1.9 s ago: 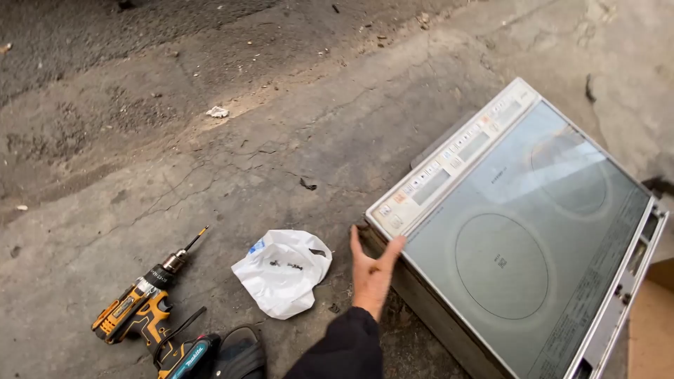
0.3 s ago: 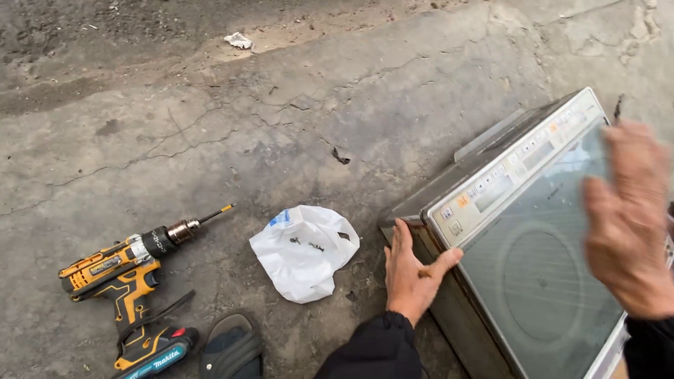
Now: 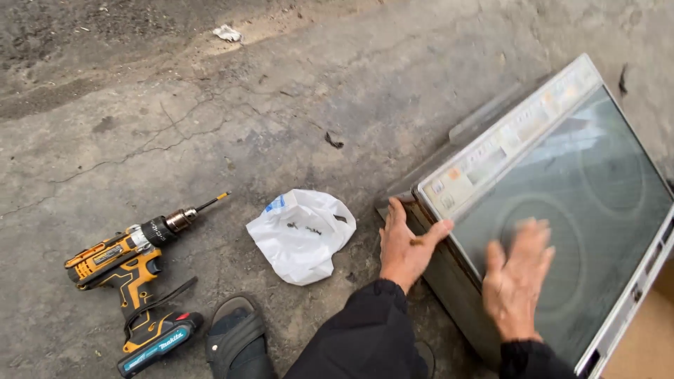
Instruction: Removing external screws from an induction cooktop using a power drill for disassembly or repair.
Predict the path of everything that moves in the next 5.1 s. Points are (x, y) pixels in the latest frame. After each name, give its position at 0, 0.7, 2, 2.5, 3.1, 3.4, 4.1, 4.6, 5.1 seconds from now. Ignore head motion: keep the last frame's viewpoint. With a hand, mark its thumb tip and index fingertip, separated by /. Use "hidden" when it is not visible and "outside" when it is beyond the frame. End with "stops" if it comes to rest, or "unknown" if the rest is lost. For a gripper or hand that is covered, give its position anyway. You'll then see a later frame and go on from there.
induction cooktop glass top panel with silver frame: (558, 219) (557, 215) (550, 198) (544, 197) (544, 197) (544, 197) (541, 198) (537, 197) (545, 202)
left hand: (449, 221)/(391, 200) (447, 221)/(389, 200) (403, 372)/(379, 344) (446, 365)/(425, 337) (417, 341)/(406, 310) (488, 337)/(483, 304) (397, 183)/(363, 160) (381, 162)/(362, 152) (391, 158)/(373, 154)
right hand: (496, 250)/(526, 222) (522, 289)/(544, 267) (595, 361)/(618, 359) outside/(547, 378) outside outside outside outside outside

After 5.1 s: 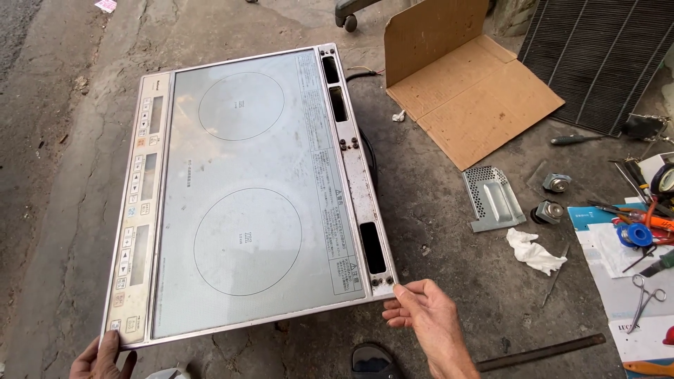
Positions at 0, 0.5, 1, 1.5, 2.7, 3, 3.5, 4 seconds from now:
induction cooktop glass top panel with silver frame: (246, 177) (247, 172) (250, 175) (252, 170) (255, 175) (251, 175) (263, 168) (269, 171)
left hand: (108, 329)/(103, 339) (101, 341)/(102, 336) (113, 352)/(111, 332) (321, 358)/(306, 315) (206, 349)/(223, 323) (217, 352)/(234, 326) (217, 334)/(229, 321) (204, 333)/(216, 327)
right hand: (397, 286)/(397, 293) (398, 288)/(401, 293) (404, 282)/(409, 282) (419, 267)/(423, 265) (414, 257)/(417, 254) (410, 264)/(413, 261) (412, 252)/(411, 262) (414, 248)/(412, 266)

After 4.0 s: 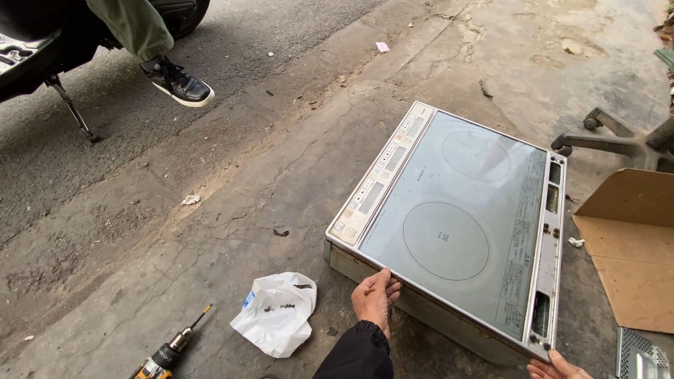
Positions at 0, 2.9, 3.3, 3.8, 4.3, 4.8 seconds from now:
induction cooktop glass top panel with silver frame: (455, 206) (421, 194) (411, 198) (399, 198) (386, 200) (396, 196)
left hand: (387, 270)/(390, 274) (332, 231)/(336, 227) (323, 230)/(334, 228) (313, 250)/(319, 241) (345, 255)/(330, 246) (352, 237)/(357, 240)

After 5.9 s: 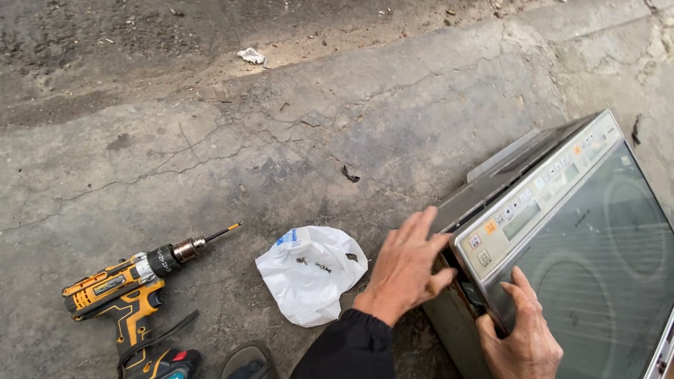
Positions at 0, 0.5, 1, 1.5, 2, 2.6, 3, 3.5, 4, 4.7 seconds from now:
induction cooktop glass top panel with silver frame: (584, 261) (591, 271) (588, 270) (590, 281) (592, 281) (599, 285) (579, 245) (580, 269) (580, 269) (598, 287)
left hand: (441, 278)/(441, 259) (444, 287)/(454, 264) (424, 288)/(421, 268) (441, 309)/(423, 269) (459, 322)/(450, 287) (464, 270)/(413, 235) (459, 260)/(417, 228) (458, 259)/(429, 225) (437, 252)/(427, 228) (438, 276)/(397, 228)
right hand: (499, 322)/(509, 286) (499, 325)/(507, 287) (484, 323)/(494, 279) (520, 314)/(525, 277) (486, 270)/(503, 239) (491, 227)/(502, 185) (444, 191)/(452, 159) (475, 255)/(492, 223) (486, 316)/(481, 300) outside

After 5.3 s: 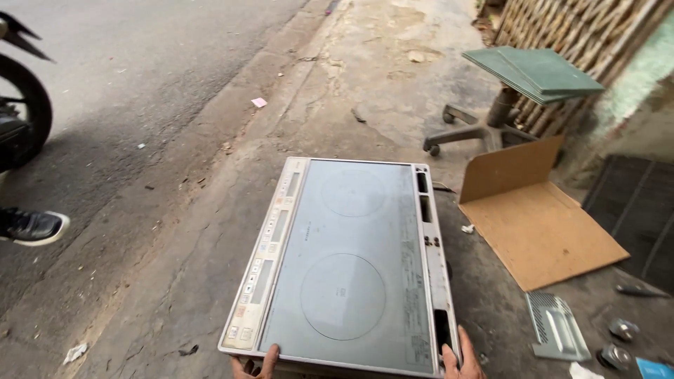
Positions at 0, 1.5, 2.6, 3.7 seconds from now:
left hand: (275, 342)/(233, 348) (262, 347)/(263, 350) (262, 350)/(263, 351) (243, 351)/(247, 355)
right hand: (445, 341)/(460, 327) outside/(464, 371) (466, 371)/(462, 367) (469, 363)/(474, 367)

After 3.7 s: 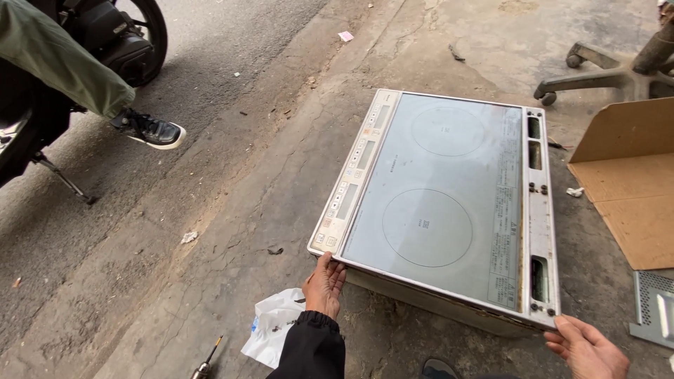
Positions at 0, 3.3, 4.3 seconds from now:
left hand: (329, 253)/(330, 259) (454, 312)/(448, 304) (507, 287)/(503, 266)

